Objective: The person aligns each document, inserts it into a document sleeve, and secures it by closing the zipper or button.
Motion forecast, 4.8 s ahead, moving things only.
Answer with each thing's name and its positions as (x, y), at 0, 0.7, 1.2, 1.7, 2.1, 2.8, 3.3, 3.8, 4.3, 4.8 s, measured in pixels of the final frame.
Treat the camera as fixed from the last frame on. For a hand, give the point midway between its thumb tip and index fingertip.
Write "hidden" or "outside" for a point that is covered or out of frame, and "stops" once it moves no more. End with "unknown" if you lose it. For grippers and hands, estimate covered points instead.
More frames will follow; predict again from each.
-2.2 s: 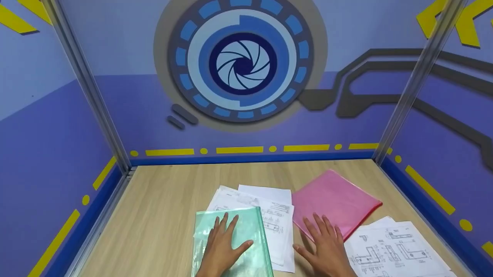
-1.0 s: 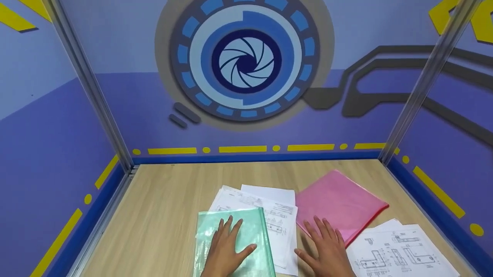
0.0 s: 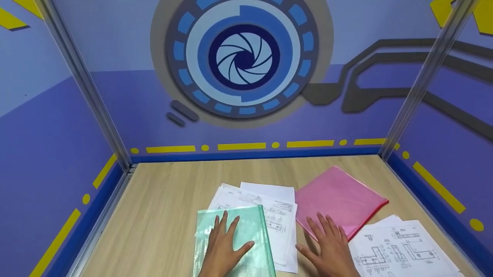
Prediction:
pink zippered document pouch: (339, 202) (339, 202) (339, 202) (342, 206) (345, 207) (353, 203) (342, 203) (320, 209) (334, 204) (339, 228)
left hand: (249, 231) (248, 230) (250, 226) (251, 229) (251, 230) (274, 227) (309, 224) (313, 227) (294, 216) (287, 226)
right hand: (304, 233) (306, 232) (320, 235) (328, 247) (328, 246) (344, 228) (343, 220) (319, 230) (301, 217) (292, 223)

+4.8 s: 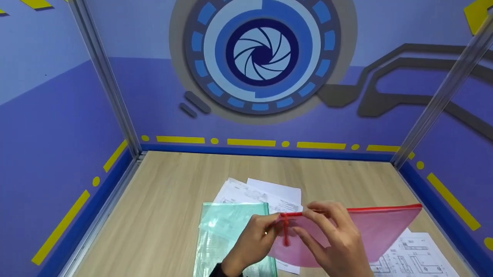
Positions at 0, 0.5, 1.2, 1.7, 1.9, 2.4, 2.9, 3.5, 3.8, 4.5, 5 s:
pink zippered document pouch: (348, 235) (351, 233) (337, 230) (336, 237) (331, 235) (317, 237) (324, 235) (315, 233) (315, 233) (307, 233) (303, 233)
left hand: (294, 227) (299, 229) (295, 238) (297, 236) (297, 232) (296, 230) (293, 232) (279, 228) (273, 227) (265, 225) (260, 221)
right hand: (300, 224) (298, 223) (281, 241) (291, 234) (298, 231) (291, 231) (295, 236) (304, 232) (302, 234) (306, 232) (312, 229)

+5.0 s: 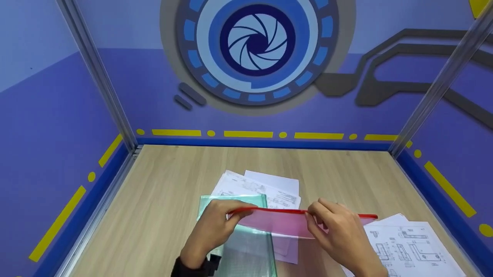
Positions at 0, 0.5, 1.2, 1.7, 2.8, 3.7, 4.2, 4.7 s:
pink zippered document pouch: (300, 225) (296, 217) (291, 213) (285, 206) (297, 201) (338, 190) (328, 169) (283, 183)
left hand: (257, 213) (250, 209) (245, 204) (233, 194) (236, 190) (285, 214) (297, 221) (294, 226)
right hand: (309, 220) (317, 216) (321, 214) (335, 212) (359, 200) (328, 195) (315, 194) (292, 205)

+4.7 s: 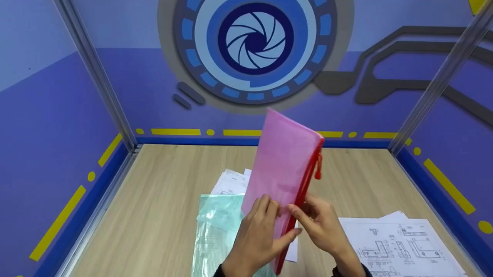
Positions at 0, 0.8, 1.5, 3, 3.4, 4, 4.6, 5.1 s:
pink zippered document pouch: (282, 181) (283, 178) (262, 196) (259, 241) (242, 231) (232, 226) (233, 221) (232, 221)
left hand: (293, 224) (278, 217) (277, 201) (301, 246) (273, 220) (246, 198) (244, 196) (256, 202)
right hand: (291, 204) (284, 205) (290, 194) unknown

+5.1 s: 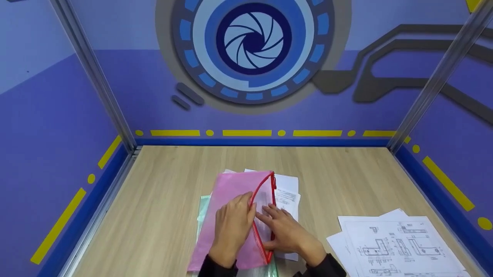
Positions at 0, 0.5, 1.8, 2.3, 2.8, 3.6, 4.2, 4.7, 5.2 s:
pink zippered document pouch: (233, 221) (229, 221) (224, 220) (225, 220) (224, 219) (223, 219) (219, 220) stops
technical drawing sheet with L-shaped parts: (401, 245) (401, 245) (401, 245) (398, 247) (398, 250) (387, 249) (364, 236) (350, 175) (317, 183)

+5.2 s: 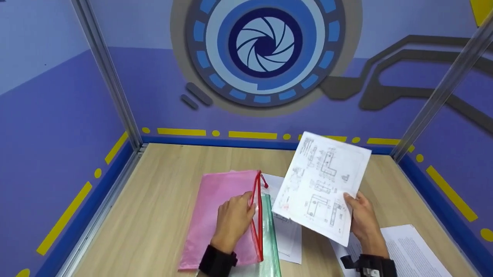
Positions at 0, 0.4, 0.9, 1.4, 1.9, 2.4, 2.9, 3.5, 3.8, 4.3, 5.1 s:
pink zippered document pouch: (223, 219) (226, 219) (228, 219) (228, 217) (227, 217) (226, 218) (228, 218) (230, 218) (232, 217) (237, 220) (244, 221)
technical drawing sheet with L-shaped parts: (324, 185) (315, 189) (310, 192) (299, 202) (298, 205) (295, 208) (293, 210) (289, 210) (289, 210) (282, 211) (271, 216)
left hand: (258, 202) (257, 198) (257, 196) (257, 193) (257, 194) (257, 195) (260, 196) (263, 198) (265, 199) (270, 201) (277, 203)
right hand: (345, 190) (337, 191) (332, 193) (319, 198) (316, 203) (314, 205) (312, 205) (307, 205) (305, 205) (298, 208) (289, 211)

